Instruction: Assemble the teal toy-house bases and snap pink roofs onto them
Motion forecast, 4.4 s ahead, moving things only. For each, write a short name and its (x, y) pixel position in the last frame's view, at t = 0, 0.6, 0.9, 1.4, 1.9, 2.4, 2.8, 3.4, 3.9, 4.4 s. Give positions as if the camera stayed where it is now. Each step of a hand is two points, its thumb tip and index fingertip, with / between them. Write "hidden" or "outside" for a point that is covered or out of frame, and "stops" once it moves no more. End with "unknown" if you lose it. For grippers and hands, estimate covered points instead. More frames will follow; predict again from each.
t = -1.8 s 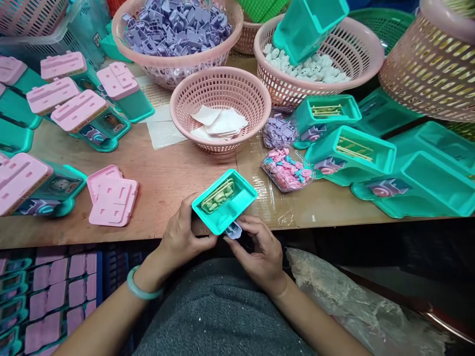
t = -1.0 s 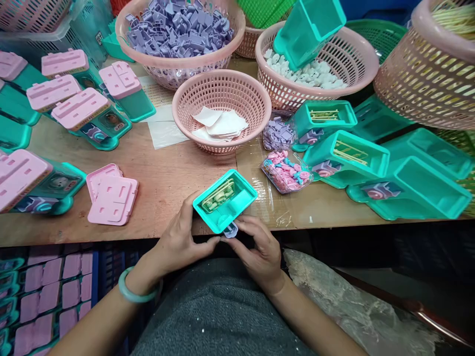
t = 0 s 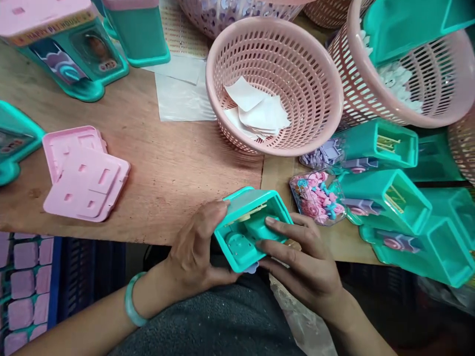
teal toy-house base: (251, 229) (253, 230) (251, 229) (249, 231) (237, 210) (246, 233) (265, 223) (164, 202) (177, 217) (198, 229)
small pink knob: hidden hidden hidden hidden hidden hidden hidden (235, 215) (240, 231) (223, 264)
left hand: (240, 260)/(228, 208) (241, 261)/(231, 210) (238, 260)/(226, 208) (232, 258)/(221, 203) (226, 224)/(218, 174) (223, 218)/(224, 187) (253, 207)/(240, 194) (107, 187)/(136, 181) (149, 219)/(157, 191) (198, 244)/(181, 201)
right hand: (261, 254)/(258, 247) (262, 256)/(256, 248) (258, 255)/(255, 245) (252, 258)/(252, 240) (238, 221)/(263, 163) (271, 241)/(310, 193) (334, 191)/(326, 197) (238, 211)/(234, 217) (244, 236)/(237, 242) (236, 270)/(227, 278)

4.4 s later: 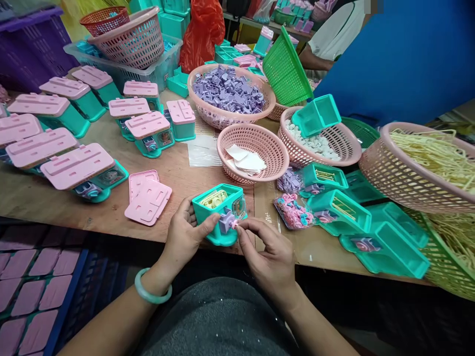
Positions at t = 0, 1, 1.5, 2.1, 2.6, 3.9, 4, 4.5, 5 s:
teal toy-house base: (220, 213) (223, 214) (224, 215) (226, 216) (231, 215) (234, 215) (235, 215) (236, 219) (236, 219)
small pink knob: (235, 223) (237, 224) (238, 230) (240, 231) (248, 232) (250, 232) (249, 234) hidden hidden
left hand: (222, 213)/(209, 202) (227, 218)/(214, 202) (230, 219)/(216, 202) (233, 222)/(218, 201) (236, 223)/(224, 198) (243, 225)/(229, 197) (245, 226)/(228, 197) (215, 231)/(209, 191) (167, 208)/(141, 178)
right hand: (241, 227)/(237, 229) (242, 231)/(236, 232) (244, 235)/(240, 236) (247, 236)/(241, 236) (254, 236)/(250, 241) (256, 237)/(248, 240) (258, 238)/(249, 240) (264, 242)/(263, 247) (215, 261)/(221, 237)

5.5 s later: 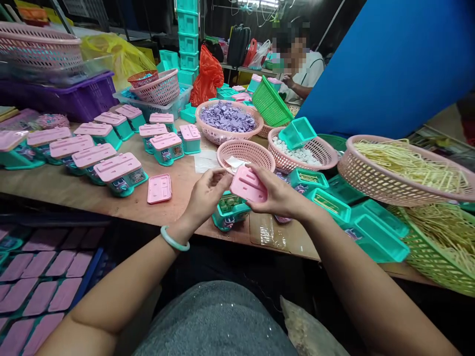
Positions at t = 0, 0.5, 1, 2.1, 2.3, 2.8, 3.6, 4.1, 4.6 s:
teal toy-house base: (231, 213) (231, 219) (234, 217) (227, 228) (230, 229) (204, 210) (182, 170) stops
pink toy roof: (249, 185) (240, 196) (264, 193) (228, 212) (233, 211) (207, 194) (181, 156) stops
pink toy roof: (160, 188) (160, 188) (160, 188) (160, 188) (160, 188) (159, 190) (218, 212) (233, 190) (235, 190)
left hand: (239, 188)/(229, 178) (222, 234)/(227, 197) (221, 236)/(228, 201) (224, 208)/(223, 191) (221, 210)/(217, 190) (178, 202)/(174, 193) (220, 200)/(216, 201) (238, 189)/(237, 178) (304, 210)/(315, 196)
right hand: (245, 206)/(241, 168) (243, 210)/(234, 177) (259, 207)/(258, 177) (232, 235)/(223, 195) (242, 234)/(234, 195) (214, 215)/(208, 183) (213, 230)/(222, 197) (336, 211)/(331, 206) (320, 181)/(314, 181)

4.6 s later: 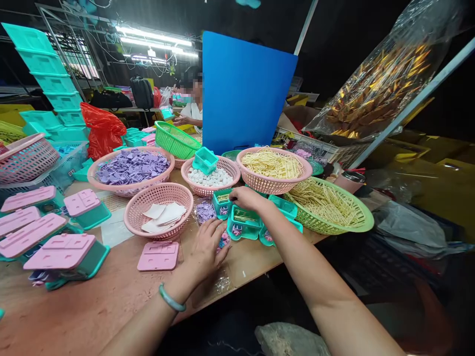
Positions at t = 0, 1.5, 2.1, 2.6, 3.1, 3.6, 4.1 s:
pink toy roof: (159, 256) (159, 256) (158, 266) (153, 270) (137, 291) (136, 290) (128, 300)
teal toy-house base: (224, 203) (152, 313) outside (131, 308) (133, 322) (136, 320) (123, 330)
left hand: (227, 244)/(230, 227) (129, 353)/(141, 284) outside/(100, 318) (129, 329)/(138, 272) (133, 289)/(142, 262) (135, 306)/(137, 266) (149, 323)/(130, 280)
right hand: (235, 202)/(232, 204) (179, 324)/(178, 261) (162, 278)/(168, 263) (162, 281)/(156, 258) (161, 300)/(135, 277) (165, 302)/(140, 281) (166, 300)/(137, 295)

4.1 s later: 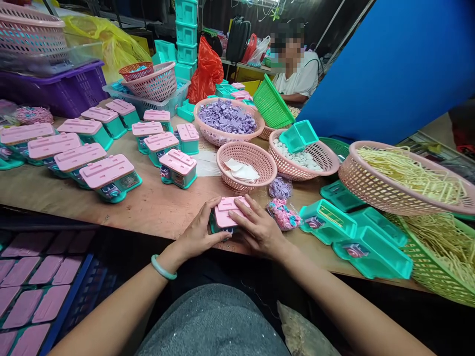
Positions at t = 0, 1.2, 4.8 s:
pink toy roof: (232, 211) (149, 179) (149, 179)
teal toy-house base: (226, 226) (159, 190) (159, 190)
teal toy-house base: (298, 136) (298, 136) (302, 127)
right hand: (239, 228)/(230, 212) (273, 233)/(268, 220) (443, 173)/outside

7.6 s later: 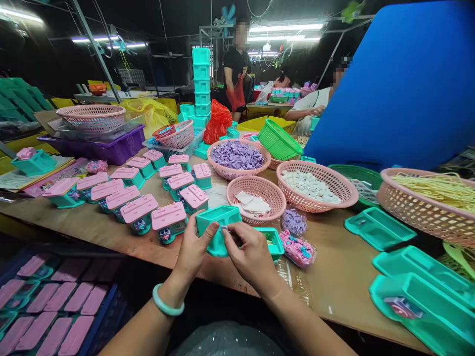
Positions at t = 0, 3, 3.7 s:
teal toy-house base: (427, 272) (409, 276) (399, 271)
right hand: (225, 231)/(224, 239) (444, 307)/(409, 288) (455, 310)/(416, 292)

